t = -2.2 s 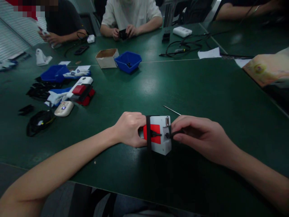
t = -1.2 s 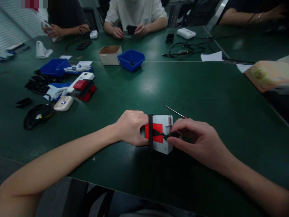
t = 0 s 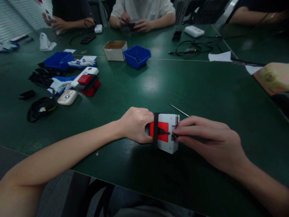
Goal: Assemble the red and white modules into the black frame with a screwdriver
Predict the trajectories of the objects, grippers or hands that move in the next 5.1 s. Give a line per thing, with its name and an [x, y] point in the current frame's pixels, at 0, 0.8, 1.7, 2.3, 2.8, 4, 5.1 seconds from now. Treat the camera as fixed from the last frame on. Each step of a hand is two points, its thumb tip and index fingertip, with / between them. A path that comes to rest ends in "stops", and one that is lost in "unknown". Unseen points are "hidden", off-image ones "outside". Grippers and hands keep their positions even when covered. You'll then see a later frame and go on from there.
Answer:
white and red module in black frame: [165, 133] [165, 133] [164, 132] [165, 130] [167, 122] [156, 117] [148, 106]
screwdriver with red and amber handle: [187, 115] [187, 115] [187, 115] [187, 115] [187, 115] [187, 115] [194, 121]
left hand: [158, 137]/[149, 129] [158, 138]/[150, 129] [157, 137]/[148, 130] [155, 132]/[152, 128] [167, 144]/[168, 112] [167, 119]/[160, 111] [158, 107]/[150, 101]
right hand: [176, 137]/[172, 134] [176, 135]/[173, 135] [175, 134]/[170, 133] [172, 132]/[177, 123] [168, 131]/[178, 126] [178, 125]/[174, 112] [206, 139]/[202, 127]

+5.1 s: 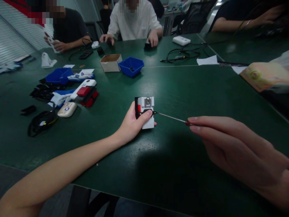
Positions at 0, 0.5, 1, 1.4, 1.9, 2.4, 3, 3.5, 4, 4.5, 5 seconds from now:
screwdriver with red and amber handle: [186, 122] [186, 124] [181, 127] [178, 129] [183, 123] [184, 125] [188, 127] [191, 128] [190, 130] [185, 130] [186, 128]
right hand: [202, 140]/[192, 127] [202, 141]/[187, 132] unknown

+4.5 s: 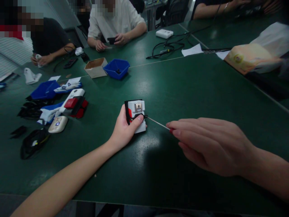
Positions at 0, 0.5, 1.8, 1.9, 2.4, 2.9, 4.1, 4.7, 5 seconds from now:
screwdriver with red and amber handle: [172, 130] [174, 127] [171, 131] [174, 129] [169, 142] [165, 144] [167, 140] stops
left hand: [145, 115]/[138, 110] [145, 115]/[137, 110] [144, 116]/[138, 109] [145, 117]/[138, 109] [148, 120]/[140, 110] stops
right hand: [182, 142]/[172, 135] [179, 137]/[173, 131] [180, 141]/[171, 136] [180, 140]/[171, 136] [177, 156]/[168, 151] [175, 156]/[164, 151] [176, 155]/[166, 145] [176, 154]/[165, 147] [176, 157]/[166, 147]

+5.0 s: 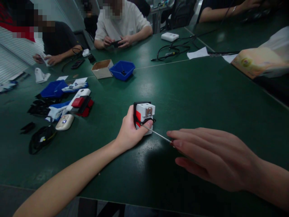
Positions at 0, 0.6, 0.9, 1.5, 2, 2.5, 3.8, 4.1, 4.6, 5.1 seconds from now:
white and red module in black frame: [144, 117] [144, 117] [142, 116] [115, 89] [99, 79] [100, 81] [96, 82] stops
screwdriver with red and amber handle: [173, 143] [175, 143] [171, 134] [163, 127] [160, 127] [160, 127] [175, 117] [173, 131] [180, 132] [184, 127]
black rectangular frame: [83, 107] [83, 107] [83, 107] [83, 107] hidden hidden [102, 98] [164, 125] [181, 125] [181, 125]
left hand: [153, 121]/[145, 111] [152, 122]/[145, 110] [150, 118]/[143, 111] [122, 95]/[112, 81] [112, 83]/[96, 77] [111, 82]/[98, 78] [88, 85]/[89, 80] [157, 109]/[160, 109] [98, 98]/[83, 90] [95, 104]/[82, 103]
right hand: [182, 159]/[172, 148] [182, 157]/[177, 150] [175, 140]/[170, 135] [162, 131]/[160, 132] [160, 130]/[158, 130] [160, 130]/[158, 130] [170, 120]/[167, 119] [165, 132]/[157, 123] [178, 134]/[175, 135] [177, 128]/[176, 133]

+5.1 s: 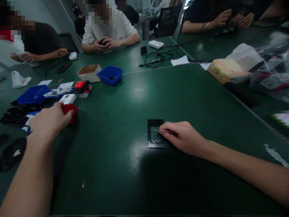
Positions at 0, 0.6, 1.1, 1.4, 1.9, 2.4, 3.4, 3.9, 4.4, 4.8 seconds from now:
screwdriver with red and amber handle: [167, 131] [168, 128] [169, 125] [170, 128] [171, 126] [173, 121] [168, 113] [171, 120] stops
black rectangular frame: [157, 134] [157, 134] [157, 134] [157, 134] [157, 134] [157, 134] [157, 134] [163, 126] [159, 115] [148, 138]
red module: [69, 113] [123, 125] [146, 134] [146, 134] [147, 135] [147, 135] [147, 135] [148, 135] [147, 135] [147, 140]
small black mounting clip: hidden [71, 115] [71, 115] [71, 115] [71, 115] [88, 119] [125, 129] hidden hidden hidden
left hand: [81, 110]/[67, 110] [129, 122]/[121, 116] [150, 143]/[147, 125] [145, 140]/[147, 124] [122, 117]/[124, 114] [87, 112]/[86, 114] [132, 131]/[135, 126] [145, 143]/[146, 124] [146, 154]/[144, 120] [147, 153]/[142, 114]
right hand: [161, 132]/[161, 136] [161, 129]/[160, 133] [163, 128]/[164, 134] [164, 130]/[166, 137] [165, 129]/[167, 136] [165, 123]/[167, 130] [167, 115]/[164, 114] [165, 114]/[166, 116] [173, 119]/[168, 113] [157, 152]/[147, 133]

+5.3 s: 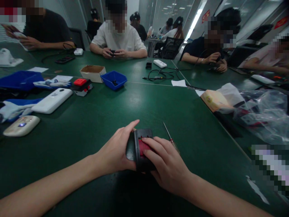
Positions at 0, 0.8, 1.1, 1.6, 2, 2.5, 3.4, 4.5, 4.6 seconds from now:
black rectangular frame: [144, 150] [145, 148] [145, 149] [146, 151] [144, 157] [150, 163] [146, 146] [113, 124] [115, 124]
red module: [144, 148] [144, 146] [144, 146] [144, 146] [142, 157] [150, 153] [149, 144] [110, 123] [113, 124]
left hand: [140, 170]/[138, 123] [139, 167]/[141, 129] [140, 171]/[144, 130] [135, 164]/[143, 135] [130, 178]/[147, 144] [132, 170]/[147, 172] [134, 156]/[139, 147] [120, 123]/[114, 114] [122, 122]/[115, 115]
right hand: [151, 163]/[142, 152] [144, 168]/[140, 147] [143, 169]/[139, 147] [145, 170]/[142, 144] [146, 183]/[143, 155] [145, 180]/[152, 135] [156, 164]/[153, 129] [123, 155]/[125, 126] [125, 153]/[121, 137]

